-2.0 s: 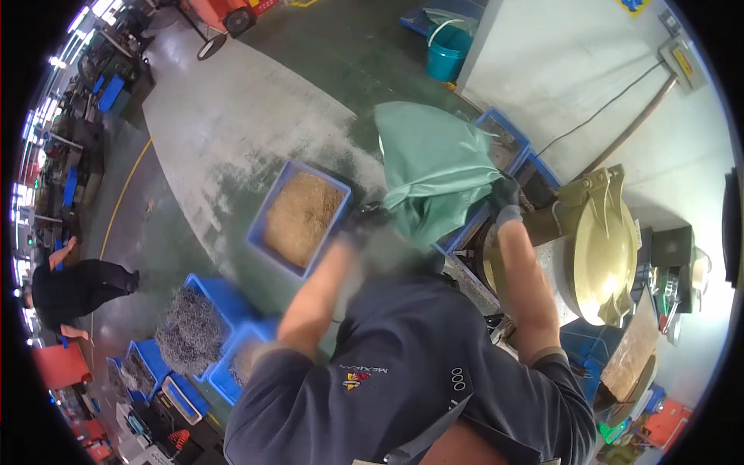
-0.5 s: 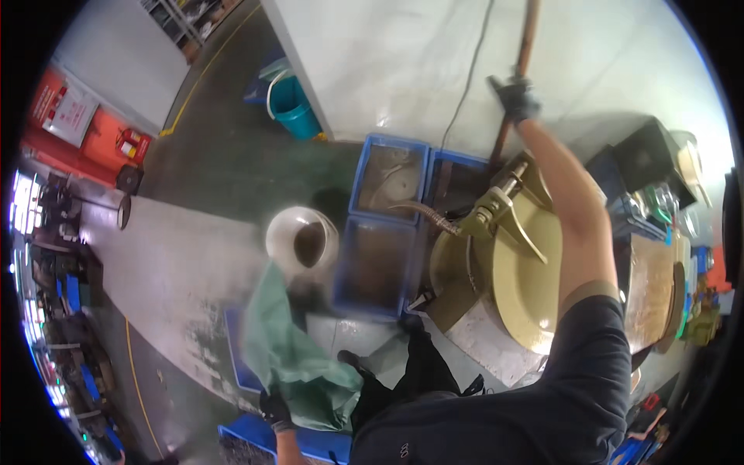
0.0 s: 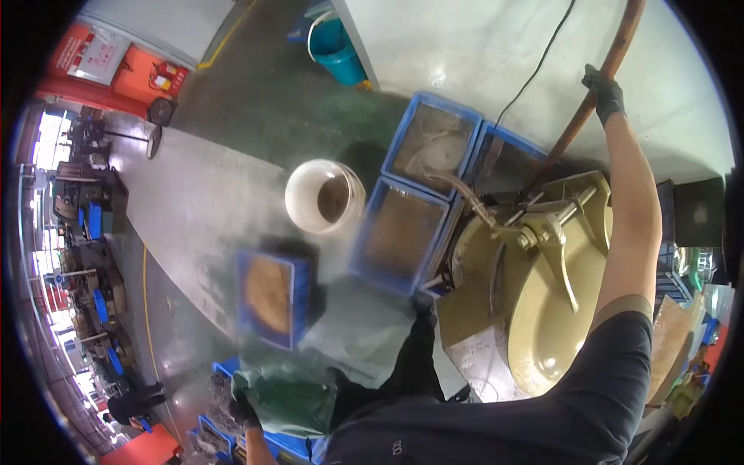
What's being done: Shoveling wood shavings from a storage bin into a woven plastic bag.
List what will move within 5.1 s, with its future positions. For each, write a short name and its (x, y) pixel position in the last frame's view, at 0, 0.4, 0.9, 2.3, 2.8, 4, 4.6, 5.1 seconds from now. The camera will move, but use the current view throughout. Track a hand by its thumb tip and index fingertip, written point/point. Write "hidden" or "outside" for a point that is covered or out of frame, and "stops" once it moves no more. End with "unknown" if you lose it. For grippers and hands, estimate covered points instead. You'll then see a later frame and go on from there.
green woven plastic bag: (288, 393) (253, 369) (265, 380) (180, 305) (171, 286) (197, 213) (200, 256) (202, 271)
wooden-handled metal shovel: (578, 122) (605, 119) (567, 110) (223, 413) (210, 427) (225, 397) (240, 365) (240, 350)
left hand: (239, 387)/(238, 396) (244, 377)/(246, 382) (229, 395)/(232, 396) (149, 307)/(152, 308) (141, 268)/(144, 269) (171, 217)/(169, 208) (188, 255)/(186, 245) (197, 281)/(197, 268)
right hand: (588, 70)/(586, 67) (641, 39)/(632, 28) unknown

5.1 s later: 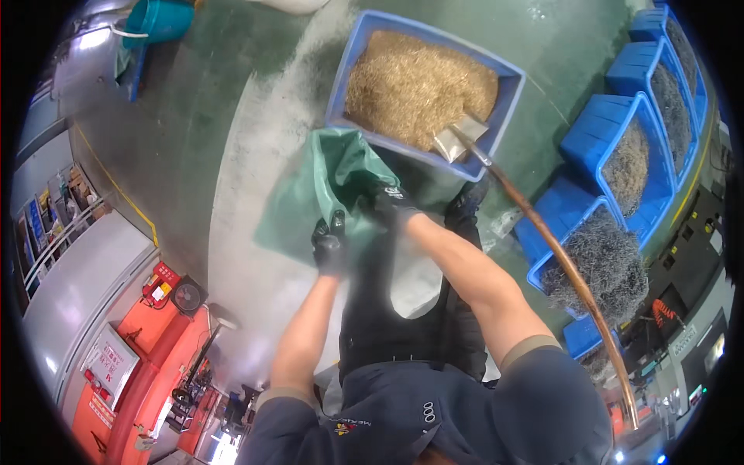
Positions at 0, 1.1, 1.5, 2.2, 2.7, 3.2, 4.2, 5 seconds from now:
green woven plastic bag: (325, 195) (329, 159) (334, 167) (331, 193) (348, 169) (345, 169) (358, 173) (359, 169)
wooden-handled metal shovel: (535, 221) (535, 221) (535, 221) (535, 221) (493, 216) (489, 218) (512, 204) (512, 178)
left hand: (343, 218)/(325, 219) (348, 142)/(349, 142) (317, 196)/(318, 197) (301, 229)/(302, 225) (320, 205)/(320, 200) (314, 205)/(313, 200) (340, 209)/(341, 204) (352, 192)/(351, 192)
right hand: (363, 201)/(360, 191) (498, 133)/(500, 143) (411, 163)/(408, 160) (383, 188)/(387, 167) (474, 204)/(482, 208) (465, 184)/(467, 192) (477, 165)/(478, 169) (492, 169)/(493, 173)

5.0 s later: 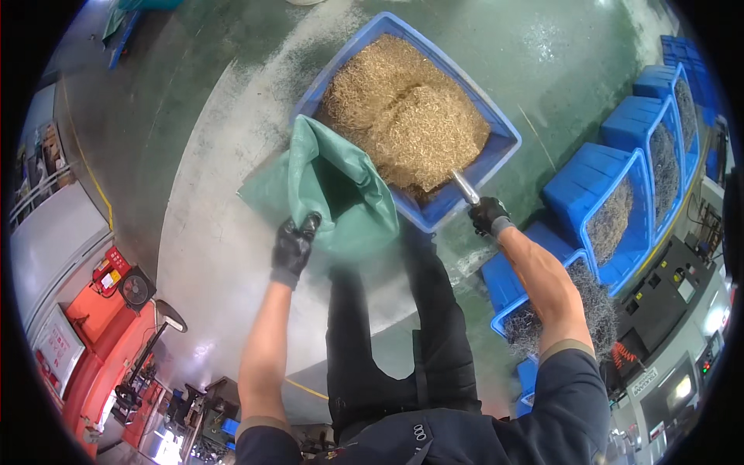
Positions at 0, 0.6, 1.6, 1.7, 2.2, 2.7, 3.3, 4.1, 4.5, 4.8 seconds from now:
green woven plastic bag: (325, 192) (318, 190) (323, 208) (308, 208) (282, 210) (282, 196) (299, 202) (301, 207) (303, 207) (294, 212)
wooden-handled metal shovel: (491, 221) (518, 224) (501, 245) (477, 220) (397, 258) (436, 265) (528, 240) (440, 180) (569, 371) (569, 371)
left hand: (313, 218)/(312, 217) (334, 187)/(327, 188) (398, 227)/(400, 218) (362, 239)/(369, 227) (281, 235)/(282, 223) (275, 224)/(276, 222) (258, 226)/(262, 224) (247, 242)/(250, 237) (242, 231)/(247, 225) (245, 264)/(248, 256)
right hand: (472, 210)/(472, 214) (502, 222)/(505, 220) (391, 213)/(388, 207) (380, 198)/(388, 187) (373, 228)/(384, 220) (418, 271)/(432, 271) (502, 245)/(508, 248) (426, 178)/(430, 179) (362, 200)/(373, 194) (358, 163)/(366, 157)

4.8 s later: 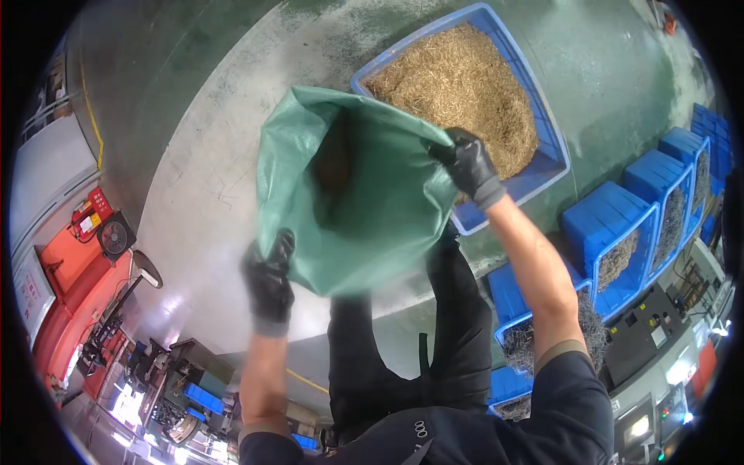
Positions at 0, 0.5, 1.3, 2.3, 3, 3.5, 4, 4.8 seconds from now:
green woven plastic bag: (349, 188) (374, 179) (388, 162) (395, 158) (383, 165) (402, 153) (380, 152) (340, 159)
wooden-handled metal shovel: (602, 388) (602, 388) (602, 388) (483, 183) (528, 203) (576, 232) (563, 223) (545, 226)
left hand: (276, 241)/(281, 231) (322, 234)/(324, 228) (339, 190)/(344, 187) (303, 213)/(306, 201) (290, 212)/(292, 205) (348, 186)/(343, 182) (391, 175)/(383, 174) (390, 221)/(394, 206)
right hand: (430, 149)/(434, 145) (436, 158)/(442, 132) (449, 173)/(445, 153) (462, 175)/(464, 181) (509, 190)/(510, 195) (562, 224)/(562, 227) (543, 218)/(545, 222) (512, 237)/(521, 229)

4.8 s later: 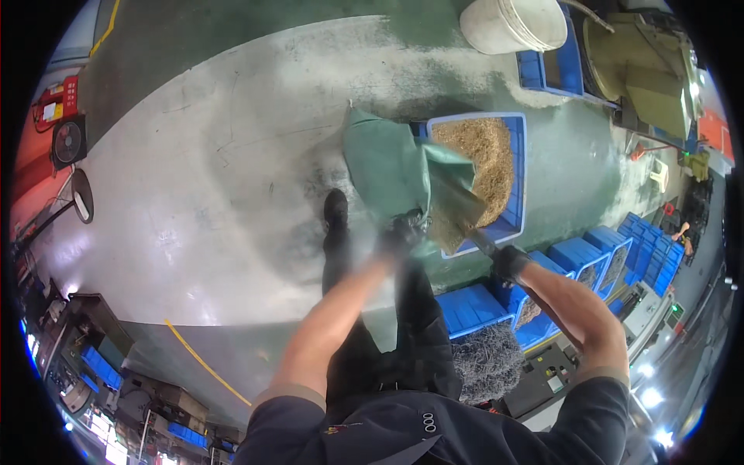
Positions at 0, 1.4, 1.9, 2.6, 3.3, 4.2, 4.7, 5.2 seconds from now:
green woven plastic bag: (398, 172) (446, 195) (446, 195) (464, 191) (411, 188) (433, 190) (439, 191) (419, 166)
wooden-handled metal shovel: (507, 263) (501, 272) (504, 242) (496, 246) (494, 248) (501, 262) (515, 280) (487, 251)
left hand: (415, 231)/(419, 221) (471, 119)/(467, 107) (474, 121)/(467, 102) (458, 164)/(468, 132) (390, 155)/(380, 154) (421, 160)/(397, 154) (433, 160)/(410, 162) (438, 193)/(442, 181)
right hand: (493, 262)/(496, 260) (494, 255)/(492, 259) (486, 220)/(486, 227) (481, 226)/(479, 232) (477, 220)/(477, 225) (488, 254)/(486, 254) (503, 273)/(503, 271) (462, 243)/(462, 243)

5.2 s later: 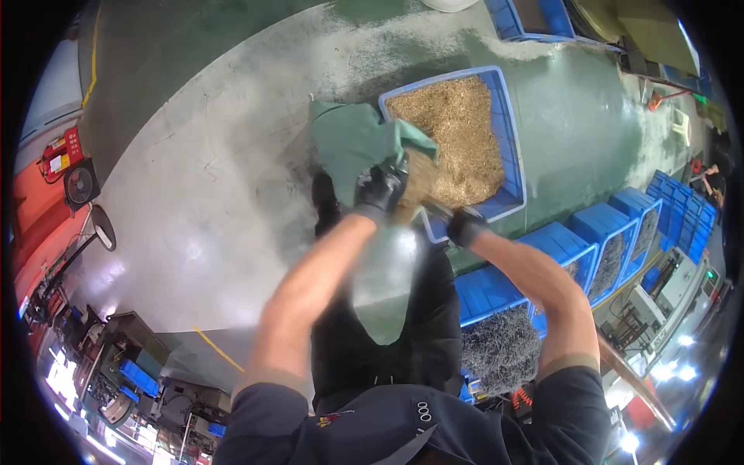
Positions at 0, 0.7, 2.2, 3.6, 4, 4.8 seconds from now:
green woven plastic bag: (360, 149) (356, 152) (364, 167) (365, 183) (374, 185) (347, 184)
wooden-handled metal shovel: (471, 232) (461, 242) (532, 261) (528, 309) (504, 325) (455, 284)
left hand: (394, 175)/(398, 160) (355, 195)/(360, 182) (323, 174)/(327, 184) (319, 175)/(310, 183) (333, 178)/(326, 191) (299, 165)/(295, 161)
right hand: (446, 226)/(448, 225) (438, 245)/(444, 248) (503, 259)/(506, 265) (523, 342)/(525, 342) (503, 342)/(503, 340) (447, 267)/(452, 270)

